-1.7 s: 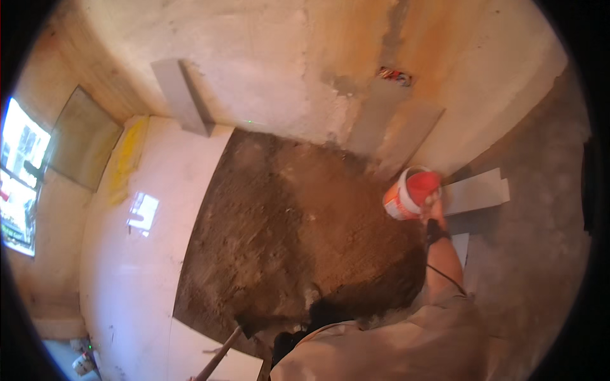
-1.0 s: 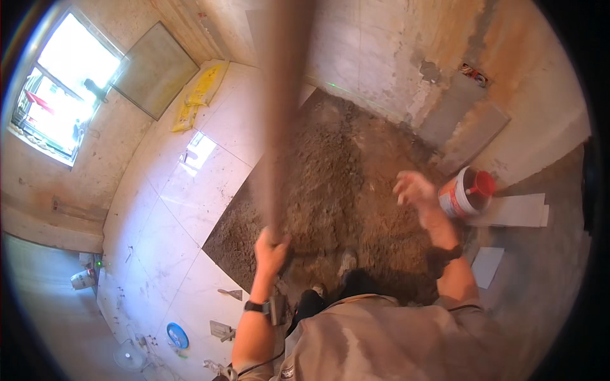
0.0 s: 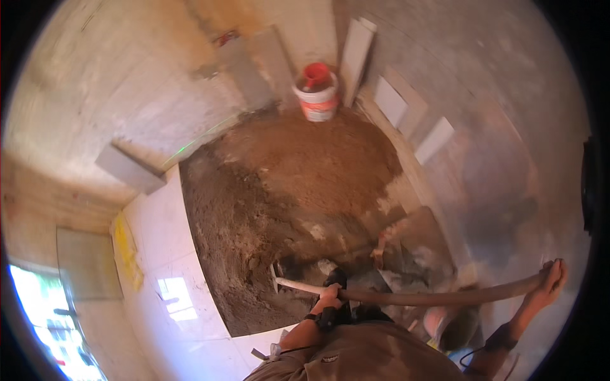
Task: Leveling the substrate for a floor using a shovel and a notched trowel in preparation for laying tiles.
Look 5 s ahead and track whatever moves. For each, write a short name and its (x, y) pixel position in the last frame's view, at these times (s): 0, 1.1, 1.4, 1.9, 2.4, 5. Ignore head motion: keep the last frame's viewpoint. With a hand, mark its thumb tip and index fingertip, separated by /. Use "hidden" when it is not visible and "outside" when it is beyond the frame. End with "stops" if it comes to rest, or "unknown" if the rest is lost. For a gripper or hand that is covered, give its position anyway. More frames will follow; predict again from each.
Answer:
long wooden-handled shovel: (381, 298) (345, 292) (326, 261) (313, 293) (330, 298) (308, 244)
left hand: (343, 296)/(340, 285) (365, 313)/(369, 302) (323, 254)/(325, 258) (331, 293)/(329, 296) (353, 323)/(359, 319) (330, 271)/(331, 272)
right hand: (555, 264)/(559, 255) (437, 369)/(440, 367) (436, 346)/(438, 344) outside unknown

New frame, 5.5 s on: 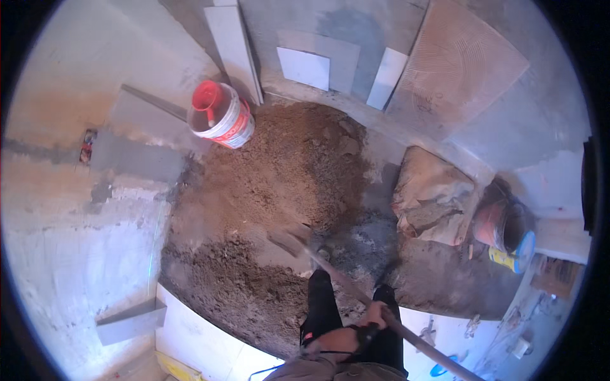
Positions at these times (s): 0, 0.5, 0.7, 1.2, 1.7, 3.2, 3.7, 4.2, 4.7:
long wooden-handled shovel: (362, 297) (337, 295) (326, 286) (371, 305) (335, 283) (374, 298) (367, 298) (430, 320) (397, 301)
left hand: (380, 313)/(381, 304) (328, 284)/(328, 283) (335, 284)/(331, 283) (380, 304)/(379, 300) (347, 287)/(346, 286) (350, 274)/(353, 279) (362, 279)/(360, 283) (428, 309)/(429, 311) (381, 281)/(384, 279)

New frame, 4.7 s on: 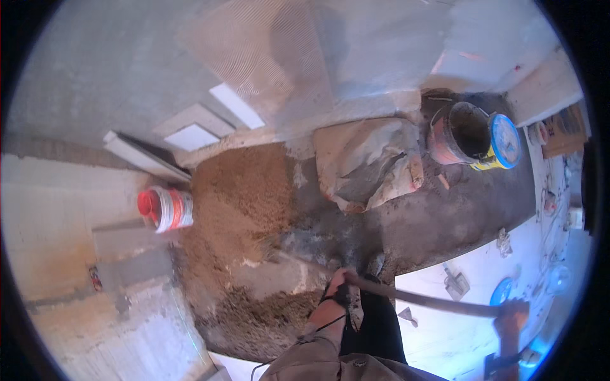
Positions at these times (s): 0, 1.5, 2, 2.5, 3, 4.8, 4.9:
long wooden-handled shovel: (362, 283) (287, 295) (296, 286) (289, 304) (257, 303) (235, 296) (233, 294)
left hand: (354, 265)/(357, 262) (296, 283)/(299, 286) (312, 294)/(307, 277) (315, 301)/(306, 293) (283, 303)/(278, 292) (238, 288)/(240, 290) (241, 289)/(242, 289)
right hand: (506, 310)/(508, 310) (412, 367)/(416, 371) (465, 338)/(469, 336) (466, 333)/(471, 329) (372, 375)/(379, 369) (325, 353)/(330, 355) (330, 355)/(335, 357)

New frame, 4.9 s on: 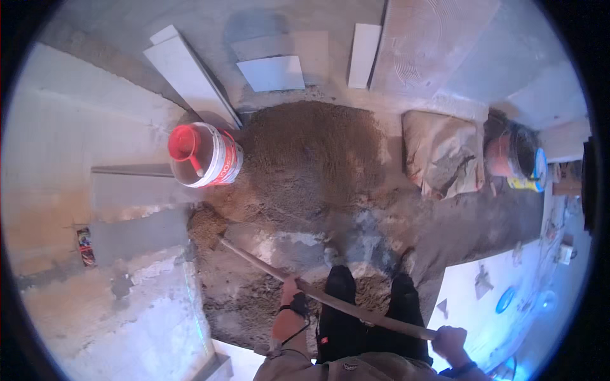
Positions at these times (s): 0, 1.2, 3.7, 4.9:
long wooden-handled shovel: (300, 285) (336, 291) (86, 298) (274, 370)
left hand: (297, 277)/(297, 278) (335, 279)/(328, 277) (387, 318)/(385, 314) outside
right hand: (436, 335)/(440, 336) (492, 313)/(497, 306) (48, 287)/(50, 285) unknown

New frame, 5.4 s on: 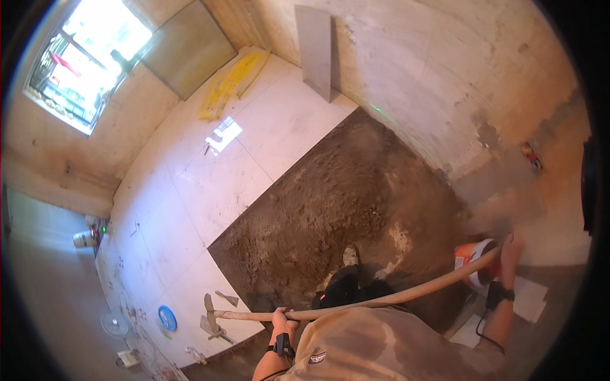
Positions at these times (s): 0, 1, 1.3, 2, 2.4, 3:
long wooden-handled shovel: (329, 311) (260, 308) (257, 321) (260, 323) (275, 313) (301, 268)
left hand: (282, 305)/(282, 307) (260, 287)/(261, 288) (271, 317)/(274, 310) (265, 328)/(268, 326) (265, 321)/(278, 317) (299, 261)/(308, 256)
right hand: (511, 232)/(512, 228) outside outside outside (256, 379)/(262, 380) (275, 370)/(282, 370)

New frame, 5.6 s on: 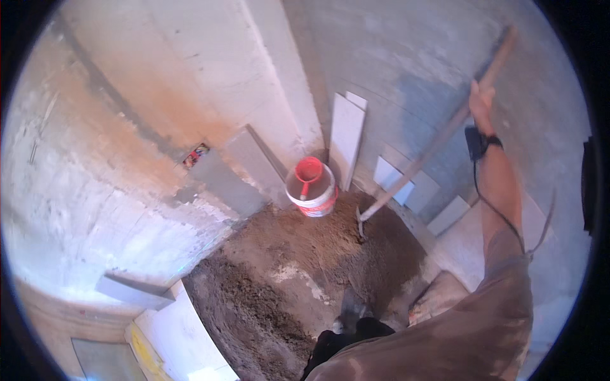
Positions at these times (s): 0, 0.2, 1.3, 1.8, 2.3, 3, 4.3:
left hand: (257, 373)/(256, 373) (280, 380)/(281, 380) outside outside outside (449, 379)/(448, 377) outside
right hand: (473, 74)/(483, 80) (464, 94)/(469, 99) (282, 248)/(285, 248) (305, 338)/(305, 334) (297, 377)/(295, 372) outside outside/(376, 379)

